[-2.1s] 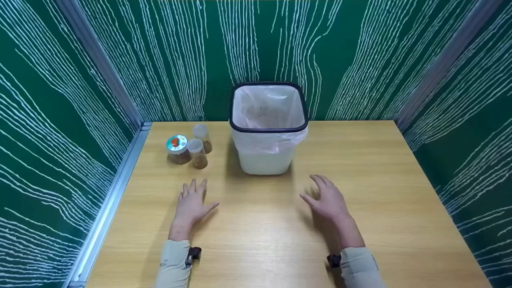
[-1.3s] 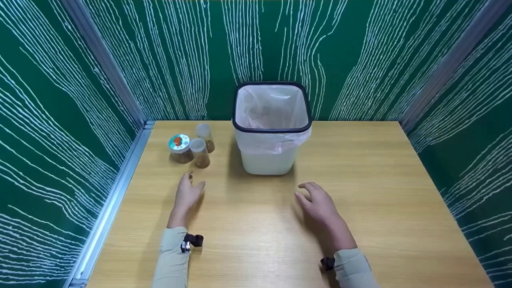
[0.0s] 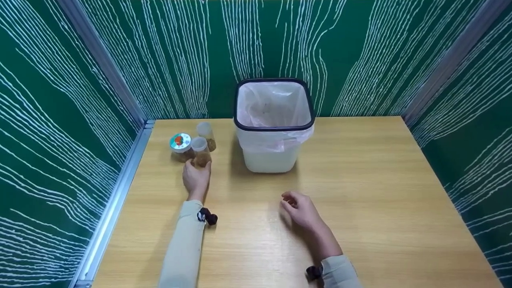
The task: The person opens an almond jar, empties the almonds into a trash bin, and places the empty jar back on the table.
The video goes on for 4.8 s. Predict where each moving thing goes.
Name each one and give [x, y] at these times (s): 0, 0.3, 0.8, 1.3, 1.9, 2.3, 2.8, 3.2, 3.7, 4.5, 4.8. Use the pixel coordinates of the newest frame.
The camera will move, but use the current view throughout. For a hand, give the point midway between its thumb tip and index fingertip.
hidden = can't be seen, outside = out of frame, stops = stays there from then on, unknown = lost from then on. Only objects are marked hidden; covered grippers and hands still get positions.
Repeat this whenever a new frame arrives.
clear plastic almond jar: [201, 154] [201, 153] [201, 153] [203, 154] [208, 158] [218, 166] [225, 174] [233, 176] [246, 181] [258, 181] [262, 181]
translucent round jar lid: [198, 143] [198, 143] [199, 143] [201, 145] [207, 147] [219, 157] [229, 164] [241, 168] [257, 174] [272, 175] [276, 177]
left hand: [212, 160] [212, 158] [215, 156] [217, 157] [221, 160] [230, 170] [235, 176] [241, 179] [251, 182] [262, 182] [266, 182]
right hand: [292, 198] [291, 198] [291, 199] [288, 196] [289, 191] [292, 183] [297, 180] [298, 179] [295, 180] [292, 178] [289, 178]

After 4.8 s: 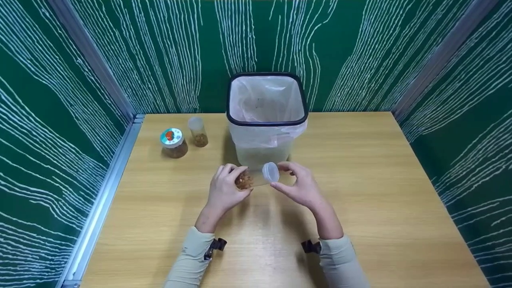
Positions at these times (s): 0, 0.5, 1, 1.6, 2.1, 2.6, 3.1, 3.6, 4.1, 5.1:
translucent round jar lid: [270, 172] [277, 175] [280, 173] [280, 174] [280, 177] stops

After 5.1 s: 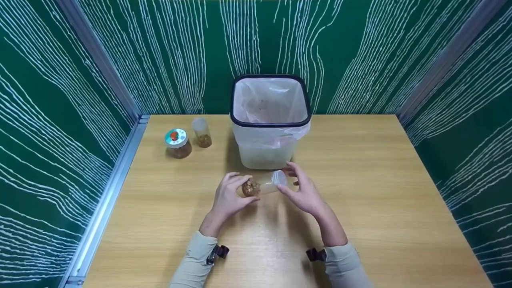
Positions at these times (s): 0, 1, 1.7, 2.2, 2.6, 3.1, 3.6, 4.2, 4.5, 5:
translucent round jar lid: [279, 179] [279, 183] [280, 181] [281, 183] [281, 183] [282, 185] [287, 182] [301, 181] [306, 178] [312, 173]
right hand: [291, 173] [290, 180] [290, 182] [290, 177] [290, 181] [290, 183] [296, 180] [310, 179] [316, 177] [321, 170]

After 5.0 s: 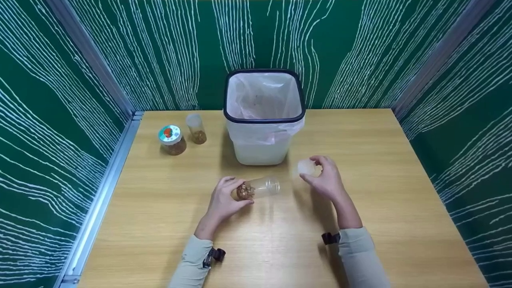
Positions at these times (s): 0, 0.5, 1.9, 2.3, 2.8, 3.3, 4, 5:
translucent round jar lid: [306, 168] [309, 158] [300, 143] stops
right hand: [316, 165] [319, 154] [312, 140] [312, 141] [312, 139] [316, 115] [314, 96] [314, 97]

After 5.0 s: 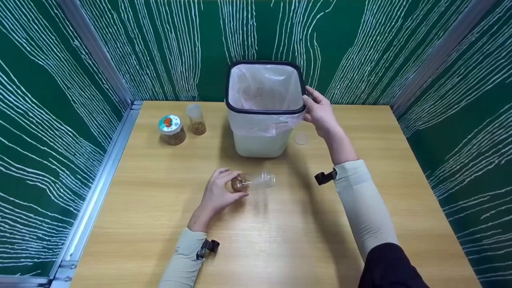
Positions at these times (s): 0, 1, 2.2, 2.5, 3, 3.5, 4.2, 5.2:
clear plastic almond jar: [253, 182] [239, 135] [221, 77] [225, 70] [225, 68] [230, 72] [228, 70] [229, 78]
left hand: [255, 182] [239, 135] [222, 75] [226, 68] [226, 63] [229, 65] [227, 62] [229, 67]

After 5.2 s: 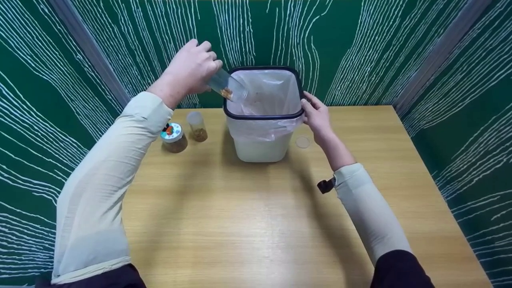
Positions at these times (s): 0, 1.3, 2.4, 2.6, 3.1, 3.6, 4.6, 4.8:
clear plastic almond jar: [226, 85] [231, 81] [216, 53] [210, 50] [178, 49] [152, 82] [138, 133] [139, 138]
left hand: [225, 75] [231, 58] [209, 47] [206, 48] [190, 58] [168, 89] [156, 135] [157, 140]
right hand: [314, 94] [313, 94] [313, 96] [313, 96] [322, 107] [331, 132] [339, 150] [341, 150]

